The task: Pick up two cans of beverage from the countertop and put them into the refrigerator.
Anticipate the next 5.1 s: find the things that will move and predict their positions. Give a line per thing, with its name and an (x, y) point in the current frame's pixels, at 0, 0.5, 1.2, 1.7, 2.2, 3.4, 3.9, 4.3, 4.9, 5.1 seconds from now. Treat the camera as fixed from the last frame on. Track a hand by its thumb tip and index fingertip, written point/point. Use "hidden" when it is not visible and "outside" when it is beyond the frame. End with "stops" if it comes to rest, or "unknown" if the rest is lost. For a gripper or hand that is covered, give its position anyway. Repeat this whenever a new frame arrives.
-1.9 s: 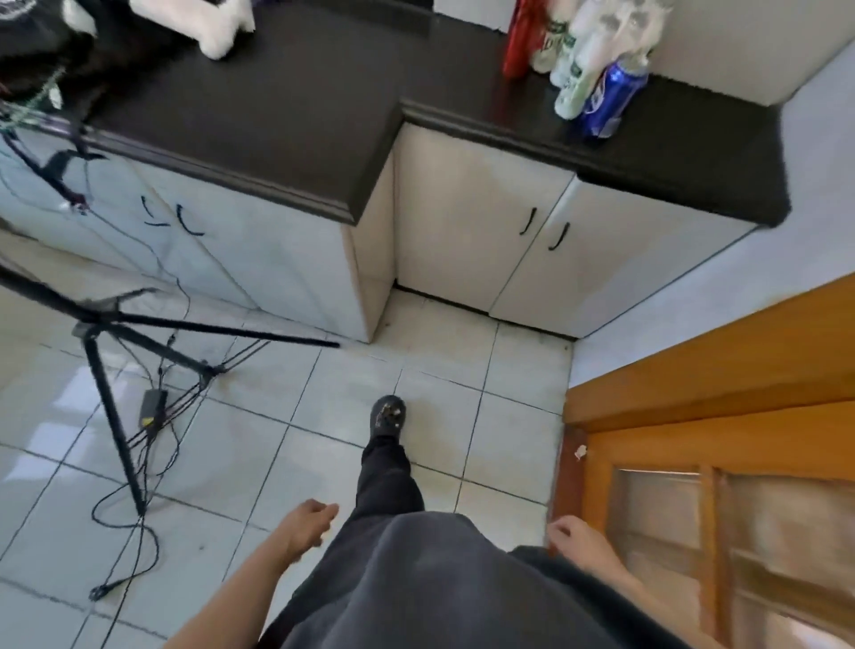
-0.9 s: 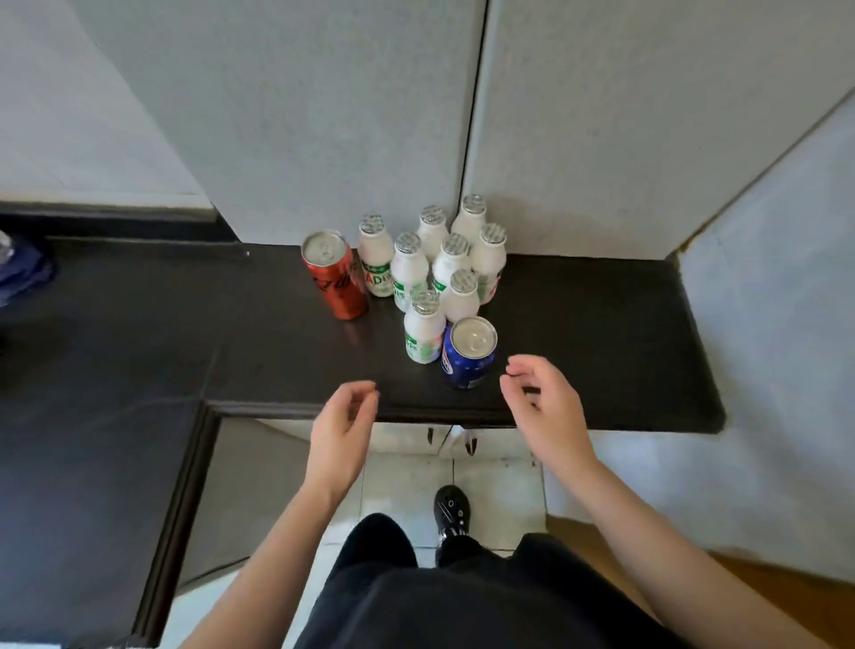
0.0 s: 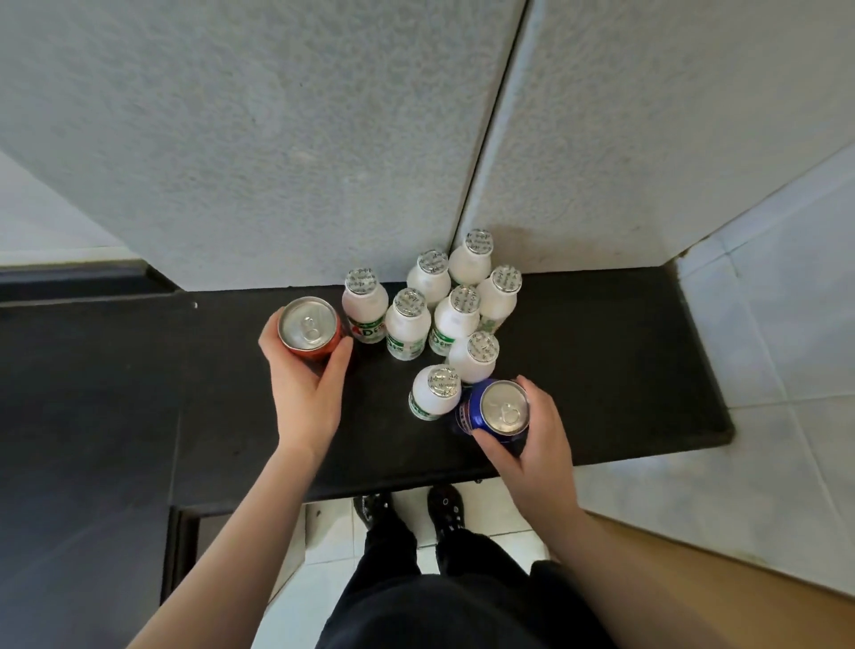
red cola can: (314, 335) (279, 478) outside outside hidden hidden hidden hidden hidden hidden
blue Pepsi can: (493, 411) (517, 450) outside outside hidden hidden hidden hidden hidden hidden
left hand: (345, 341)/(289, 306) (268, 468)/(209, 464) outside unknown
right hand: (474, 424)/(511, 376) (519, 461)/(534, 391) outside unknown

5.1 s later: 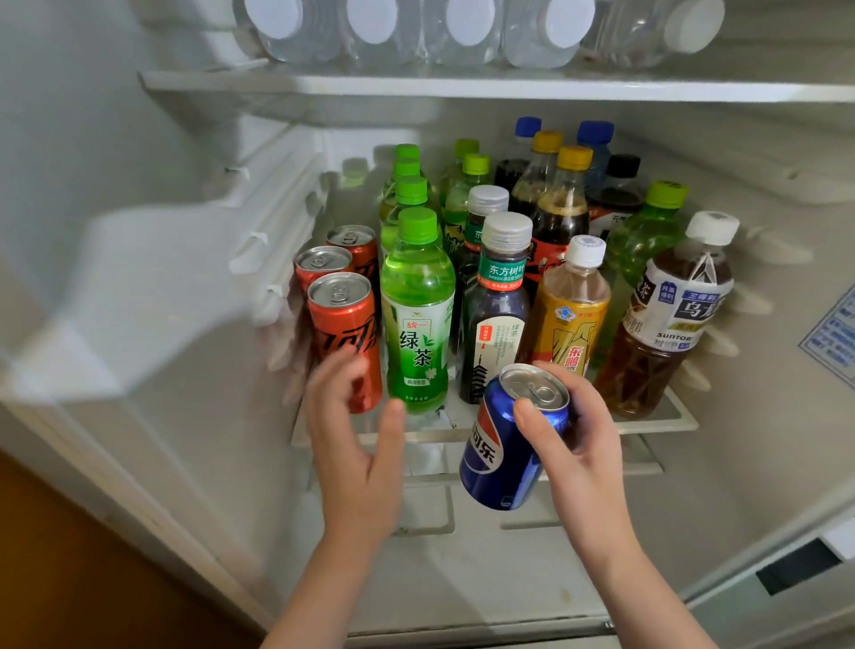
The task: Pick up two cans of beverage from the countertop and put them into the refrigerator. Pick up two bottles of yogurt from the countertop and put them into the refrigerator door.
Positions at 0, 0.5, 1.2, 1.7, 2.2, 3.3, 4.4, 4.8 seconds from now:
blue Pepsi can: (513, 436) (469, 430) (343, 396) (327, 378) (329, 380) hidden hidden hidden
left hand: (391, 395)/(364, 352) (493, 474)/(465, 381) (381, 421)/(306, 375) (368, 394)/(285, 374) (353, 446)/(313, 420) outside unknown
right hand: (511, 404)/(525, 370) (480, 396)/(477, 358) (545, 386)/(513, 371) (553, 416)/(534, 407) (562, 462)/(546, 455) outside unknown

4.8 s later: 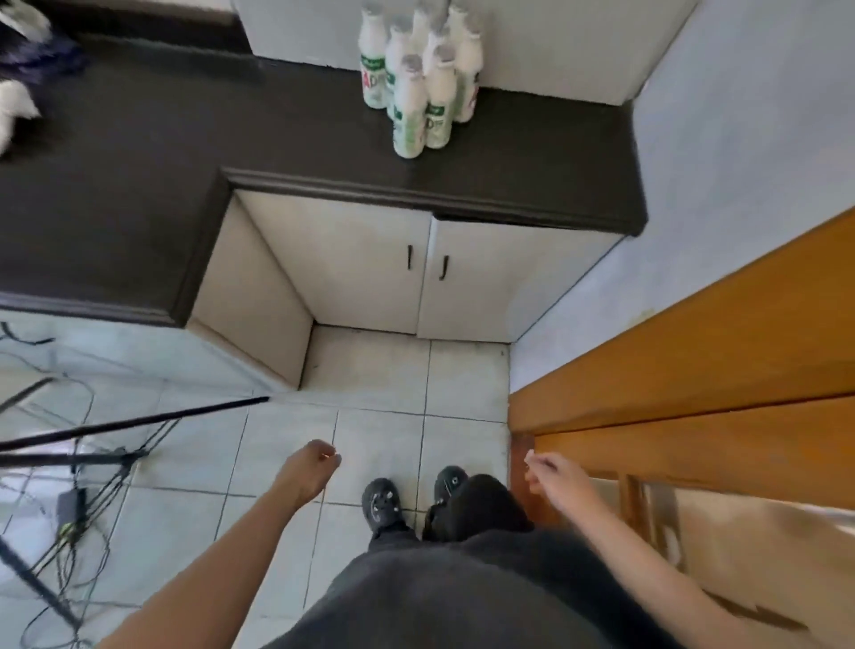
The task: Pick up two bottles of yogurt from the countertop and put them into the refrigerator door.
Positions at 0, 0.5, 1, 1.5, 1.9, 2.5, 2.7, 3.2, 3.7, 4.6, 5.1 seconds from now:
white AD yogurt bottle: (409, 110) (409, 110) (409, 110) (405, 112) (387, 117) (317, 193) (307, 271) (315, 411) outside hidden hidden
white AD yogurt bottle: (440, 100) (440, 100) (440, 100) (439, 97) (436, 102) (379, 153) (345, 197) (296, 325) outside hidden hidden
left hand: (338, 457)/(333, 454) (415, 256)/(417, 258) (396, 98)/(386, 84) (418, 78)/(411, 65) (383, 74)/(381, 58) (276, 141)/(275, 118) (257, 229)/(250, 215) (251, 407)/(234, 394) outside unknown
right hand: (527, 459)/(523, 462) (529, 247)/(525, 244) (464, 82)/(467, 68) (432, 61)/(441, 57) (430, 62)/(437, 67) (357, 103)/(356, 101) (315, 149)/(311, 162) (241, 303)/(238, 303) outside unknown

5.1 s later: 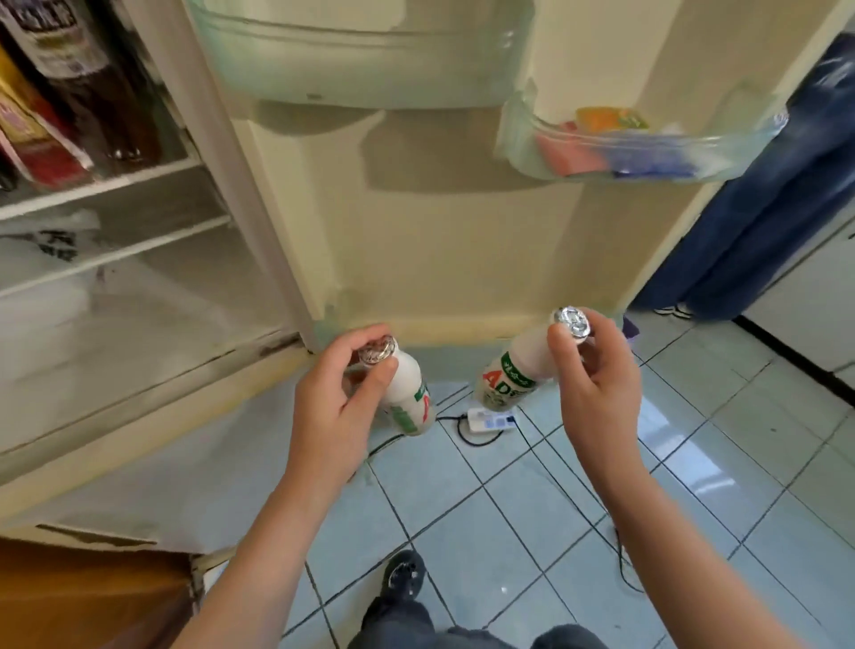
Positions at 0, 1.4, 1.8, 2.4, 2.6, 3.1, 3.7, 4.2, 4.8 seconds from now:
white AD yogurt bottle: (401, 388) (400, 332) stops
white AD yogurt bottle: (529, 361) (471, 330) stops
left hand: (393, 358)/(393, 327) (411, 311)/(404, 284) (519, 517)/(519, 509) outside outside outside unknown
right hand: (555, 326)/(551, 318) (528, 370)/(534, 355) outside outside outside outside unknown

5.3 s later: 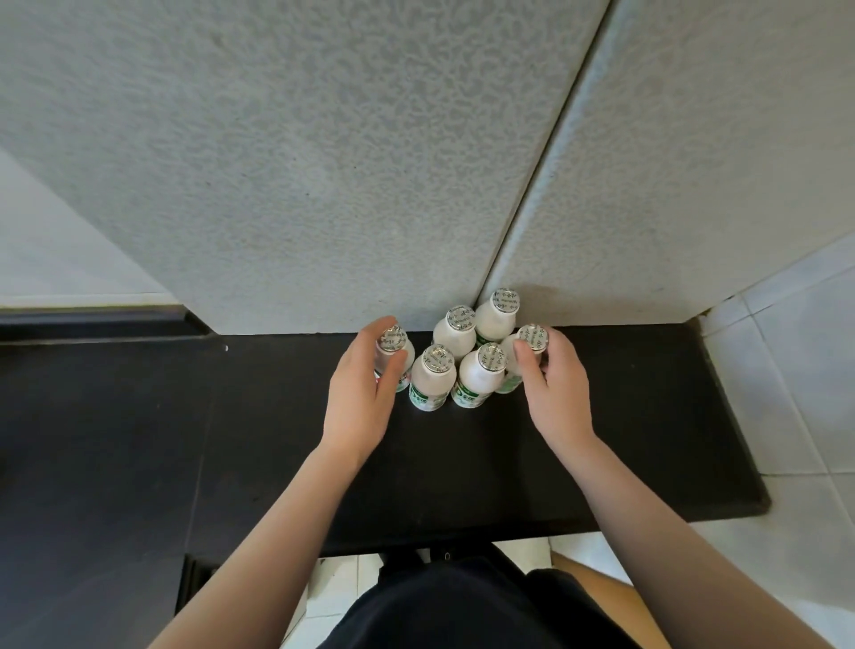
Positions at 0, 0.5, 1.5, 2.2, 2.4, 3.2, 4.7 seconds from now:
white AD yogurt bottle: (395, 357) (369, 454) outside hidden hidden hidden hidden
white AD yogurt bottle: (521, 357) (560, 406) outside hidden hidden hidden hidden
left hand: (399, 353)/(394, 321) (360, 435)/(357, 407) outside unknown
right hand: (520, 341)/(520, 334) (598, 378)/(583, 366) outside unknown

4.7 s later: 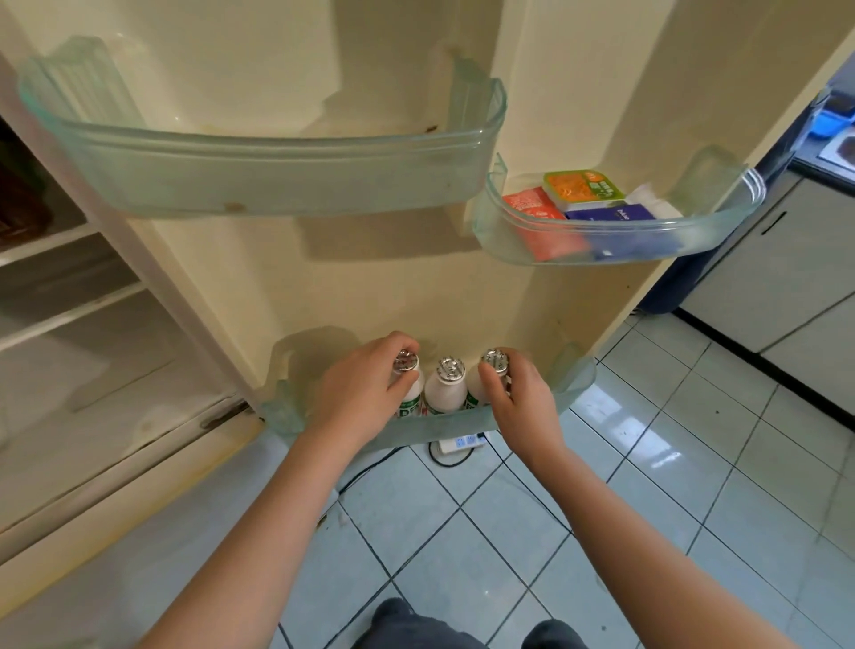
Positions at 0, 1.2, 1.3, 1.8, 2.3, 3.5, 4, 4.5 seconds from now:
left hand: (415, 367)/(416, 347) outside outside outside outside unknown
right hand: (483, 363)/(489, 359) outside outside outside unknown

